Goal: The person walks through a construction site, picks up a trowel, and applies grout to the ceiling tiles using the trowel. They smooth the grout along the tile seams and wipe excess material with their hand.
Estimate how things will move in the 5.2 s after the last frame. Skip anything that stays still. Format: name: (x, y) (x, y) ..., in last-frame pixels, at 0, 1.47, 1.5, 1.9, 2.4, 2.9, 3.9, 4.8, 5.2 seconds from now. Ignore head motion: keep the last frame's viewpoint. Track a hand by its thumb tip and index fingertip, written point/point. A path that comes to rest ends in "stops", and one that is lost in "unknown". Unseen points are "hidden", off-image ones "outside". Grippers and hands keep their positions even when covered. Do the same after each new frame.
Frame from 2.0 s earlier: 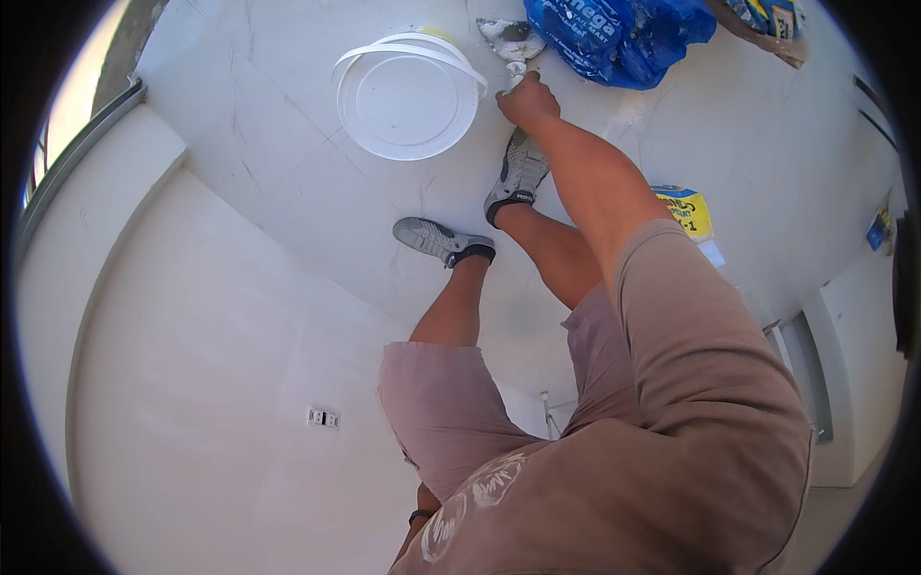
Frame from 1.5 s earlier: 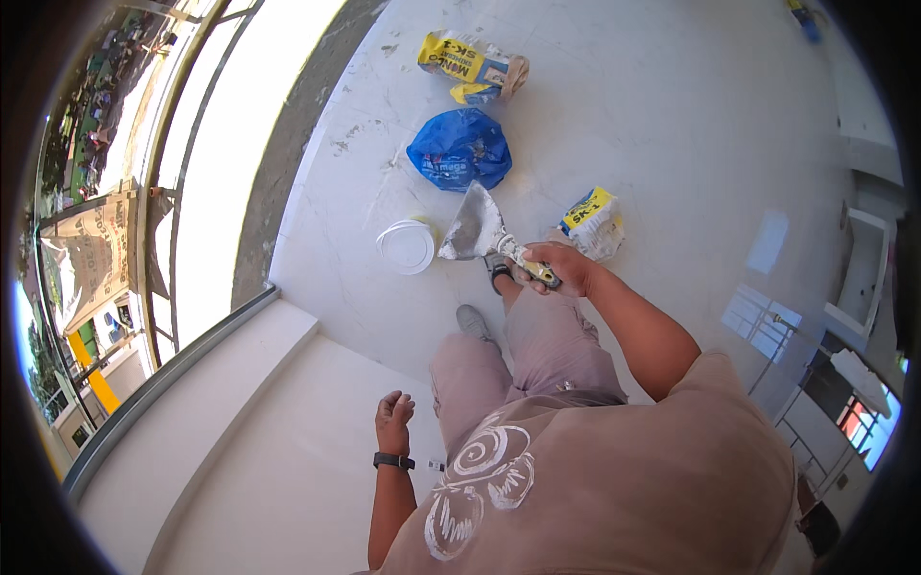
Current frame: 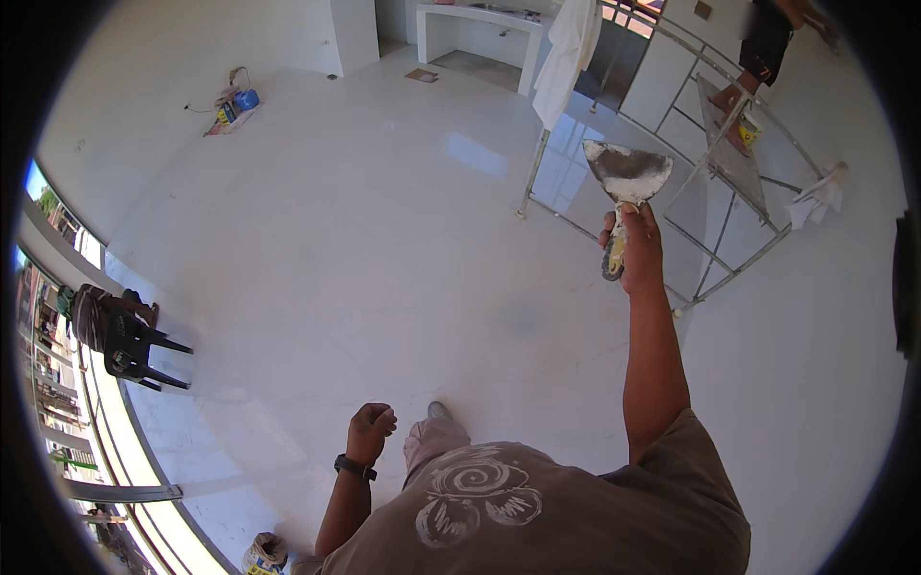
wide putty knife with yellow handle: (626, 194) (483, 64) (487, 61) (517, 39) (559, 31) (585, 30) (611, 36) (673, 66) (703, 88)
left hand: (388, 411)/(388, 411) (471, 54)/(474, 62) (475, 52)/(478, 60) (505, 39)/(505, 43) (545, 27)/(544, 28) (575, 25)/(574, 26) (605, 34)/(604, 35) (669, 63)/(668, 63) (699, 84)/(698, 84)
right hand: (623, 220)/(611, 215) (493, 63)/(490, 69) (495, 60)/(493, 66) (527, 37)/(525, 42) (564, 30)/(563, 35) (587, 30)/(585, 34) (614, 35)/(613, 38) (674, 63)/(672, 65) (703, 85)/(701, 86)

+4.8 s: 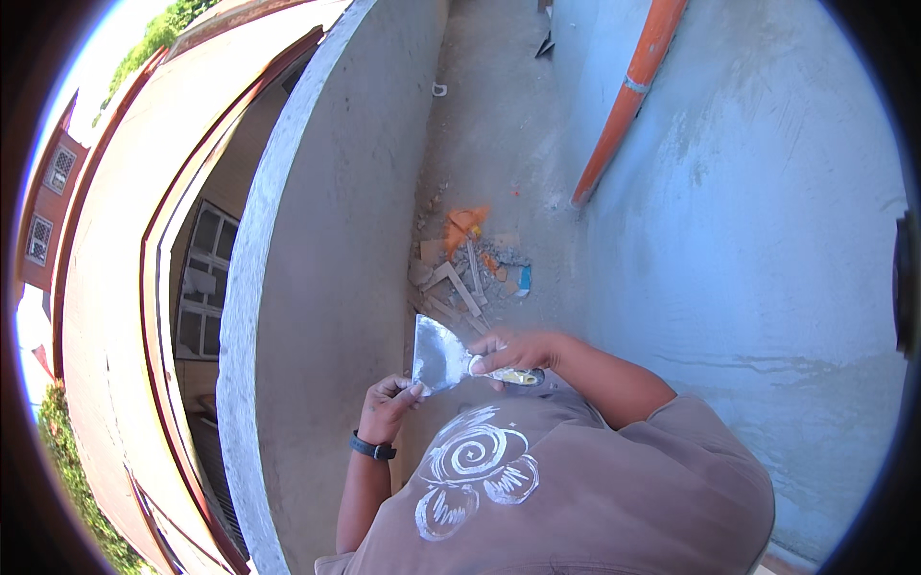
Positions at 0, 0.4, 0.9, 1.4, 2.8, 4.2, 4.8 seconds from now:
wide putty knife with yellow handle: (460, 362) (502, 169) (501, 51) (501, 1) outside outside outside
left hand: (417, 386)/(418, 389) (457, 188)/(457, 194) (467, 59)/(472, 62) (474, 3)/(477, 7) outside outside outside
right hand: (474, 371)/(461, 371) (514, 166)/(507, 177) (508, 48)/(504, 57) outside/(502, 3) outside outside outside

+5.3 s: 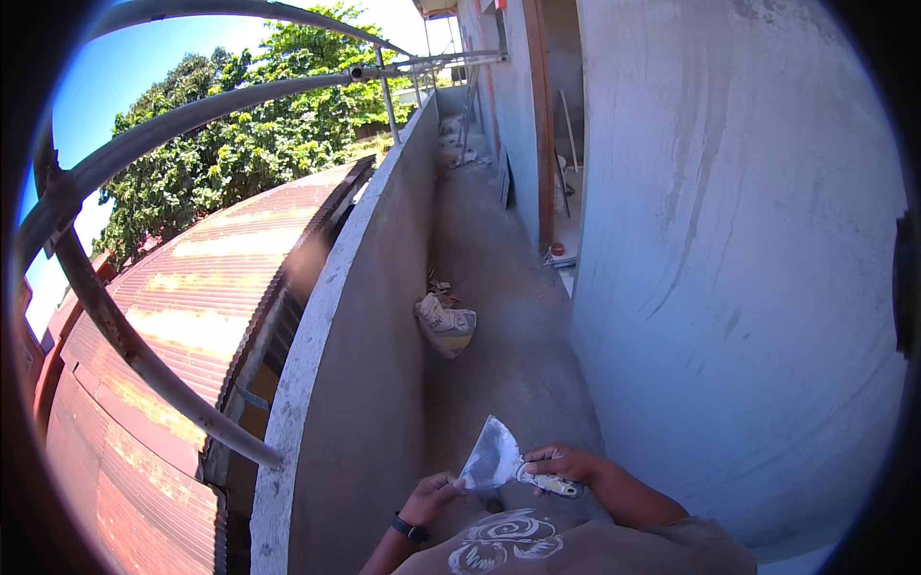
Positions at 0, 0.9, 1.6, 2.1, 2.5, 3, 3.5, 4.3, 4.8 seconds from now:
wide putty knife with yellow handle: (509, 464) (498, 232) (475, 174) (475, 167) (462, 162) (458, 139) (451, 126) (447, 116) (450, 117)
left hand: (458, 482)/(462, 492) (472, 243)/(471, 250) (457, 176)/(457, 178) (459, 168)/(459, 171) (456, 161)/(456, 164) (453, 138)/(454, 142) (447, 125)/(447, 126) (445, 115)/(445, 116) (448, 116)/(449, 118)
right hand: (526, 468)/(515, 472) (505, 226)/(501, 235) (480, 171)/(476, 176) (479, 165)/(476, 169) (465, 160)/(463, 164) (456, 138)/(457, 143) (452, 125)/(452, 128) (448, 115)/(449, 118) (451, 115)/(450, 118)

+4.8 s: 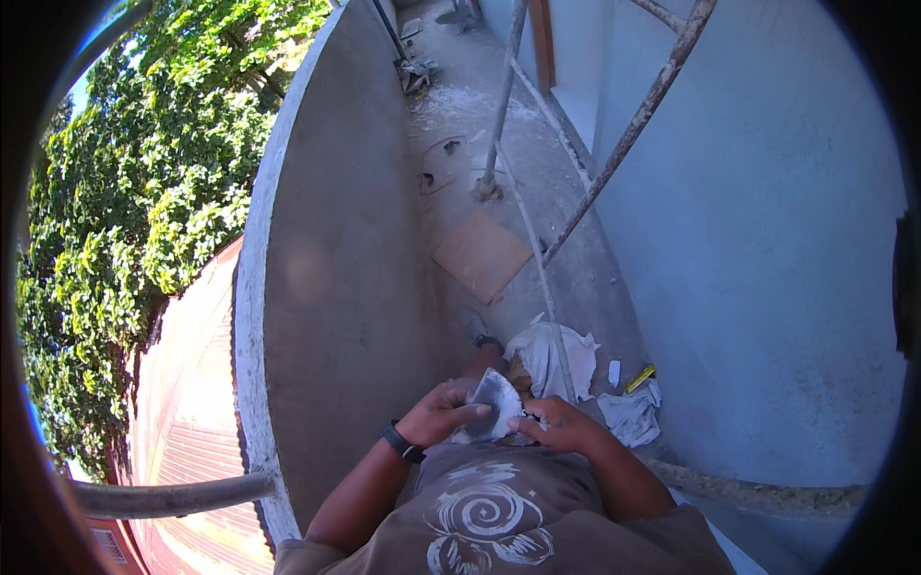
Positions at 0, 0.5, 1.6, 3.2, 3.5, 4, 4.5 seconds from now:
wide putty knife with yellow handle: (504, 410) (446, 213) (439, 48) (708, 24) (749, 43) (835, 126) (876, 160)
left hand: (481, 411)/(491, 406) (434, 214)/(444, 218) (431, 50)/(437, 53) (706, 21)/(705, 22) (741, 38)/(740, 39) (822, 114)/(818, 114) (840, 142)/(838, 144)
right hand: (510, 423)/(507, 419) (445, 215)/(450, 230) (446, 38)/(440, 46) (709, 16)/(709, 25) (751, 34)/(751, 43) (841, 117)/(836, 121) (879, 162)/(878, 166)

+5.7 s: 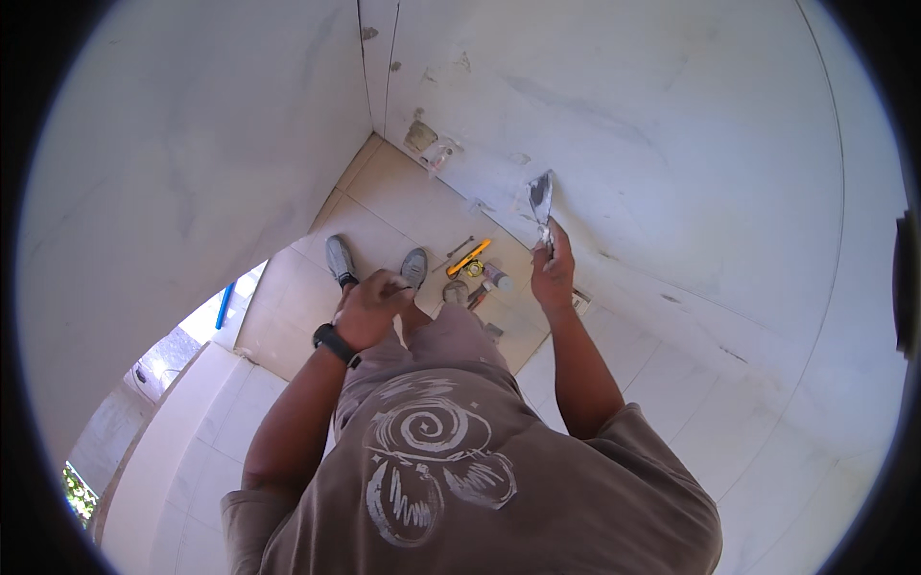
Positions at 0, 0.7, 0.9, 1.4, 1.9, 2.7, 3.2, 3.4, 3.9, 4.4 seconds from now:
wide putty knife with yellow handle: (544, 213) (519, 177) (474, 114) (500, 137) (469, 117) (482, 122) (452, 111) (460, 115) (444, 102) (475, 122)
left hand: (407, 292)/(400, 287) (350, 329)/(347, 328) (337, 332)/(336, 333) (332, 335)/(332, 337) (331, 333)/(331, 335) (336, 330)/(336, 331) (377, 306)/(367, 289) (447, 212)/(420, 161) (481, 175)/(442, 124) (498, 183)/(463, 133)
right hand: (534, 241)/(540, 214) (520, 210)/(525, 183) (481, 158)/(485, 123) (494, 167)/(506, 137) (471, 160)/(479, 131) (479, 154)/(486, 129) (452, 149)/(458, 119) (459, 151)/(468, 126) (447, 151)/(463, 124) (449, 147)/(460, 129)

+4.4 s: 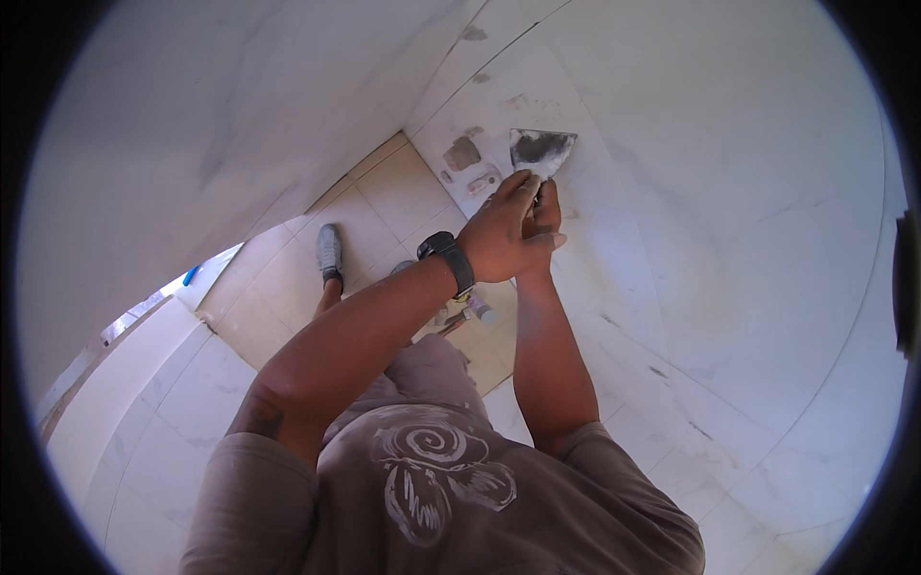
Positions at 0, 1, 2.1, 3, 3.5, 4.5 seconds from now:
wide putty knife with yellow handle: (541, 161) (504, 135) (505, 102) (493, 61) (476, 46) (462, 59)
left hand: (554, 230)/(527, 169) (491, 178)/(480, 126) (479, 128)/(497, 92) (471, 86)/(496, 72) (460, 73)/(479, 90) (429, 72)/(463, 70)
right hand: (505, 176)/(518, 161) (490, 139)/(486, 136) (486, 117)/(503, 104) (481, 76)/(492, 81) (462, 67)/(477, 72) (436, 85)/(449, 72)

